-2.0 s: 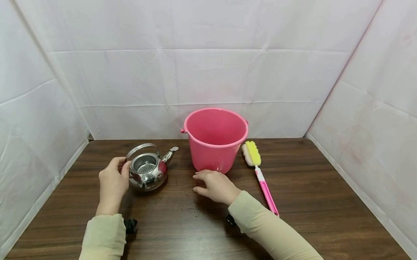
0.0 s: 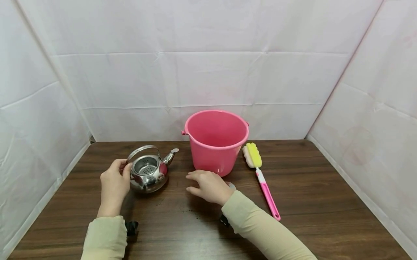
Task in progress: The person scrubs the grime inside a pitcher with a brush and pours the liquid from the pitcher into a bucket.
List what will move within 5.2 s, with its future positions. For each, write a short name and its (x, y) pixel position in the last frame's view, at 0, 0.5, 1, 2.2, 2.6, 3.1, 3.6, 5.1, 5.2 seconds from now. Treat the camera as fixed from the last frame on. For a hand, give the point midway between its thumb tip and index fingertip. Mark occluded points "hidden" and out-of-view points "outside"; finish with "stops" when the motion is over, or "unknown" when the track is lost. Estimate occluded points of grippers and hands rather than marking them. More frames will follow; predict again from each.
right hand: (189, 181) (189, 181) (190, 181) (182, 180) (178, 180) unknown

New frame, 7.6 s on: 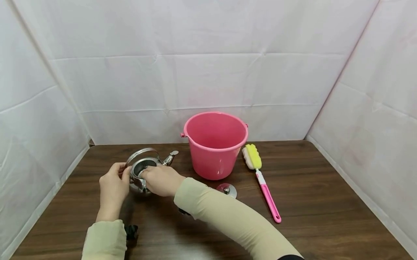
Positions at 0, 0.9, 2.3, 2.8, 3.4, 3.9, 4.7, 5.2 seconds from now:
right hand: (148, 178) (146, 179) (148, 175) (147, 172) (148, 172) (148, 171) stops

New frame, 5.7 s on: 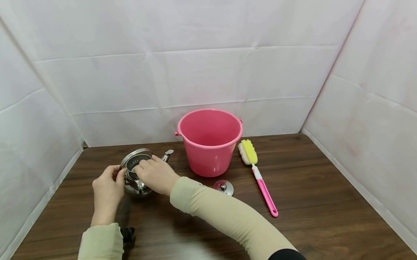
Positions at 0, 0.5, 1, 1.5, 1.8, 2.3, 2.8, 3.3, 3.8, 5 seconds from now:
round metal tea strainer: (139, 163) (139, 163) (139, 163) (139, 162) (139, 162) (140, 163) (140, 163) (143, 165) (144, 165) (150, 167)
right hand: (144, 168) (146, 167) (147, 167) (147, 167) (148, 167) (150, 167) (152, 168) (154, 168) (156, 169) (162, 170)

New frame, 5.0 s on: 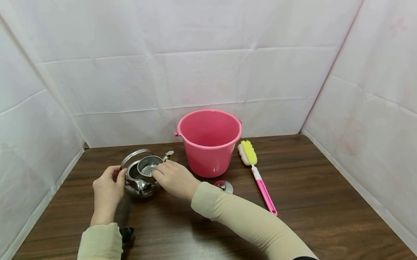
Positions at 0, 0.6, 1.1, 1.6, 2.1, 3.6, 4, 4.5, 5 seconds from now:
round metal tea strainer: (150, 167) (154, 167) (157, 167) (160, 168) (163, 168) (173, 172) (176, 174) (179, 176) (181, 178)
right hand: (162, 170) (165, 171) (167, 171) (170, 171) (173, 172) (182, 177) (184, 179) (187, 181) (188, 183)

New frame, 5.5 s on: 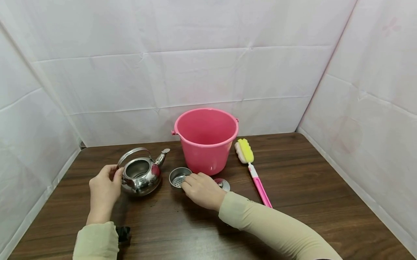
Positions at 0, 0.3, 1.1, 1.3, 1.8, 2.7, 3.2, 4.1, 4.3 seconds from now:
round metal tea strainer: (180, 178) (182, 179) (187, 184) (189, 185) stops
right hand: (187, 184) (189, 185) (193, 188) (195, 189) (195, 189) (194, 196) (193, 190) (202, 185) (205, 184)

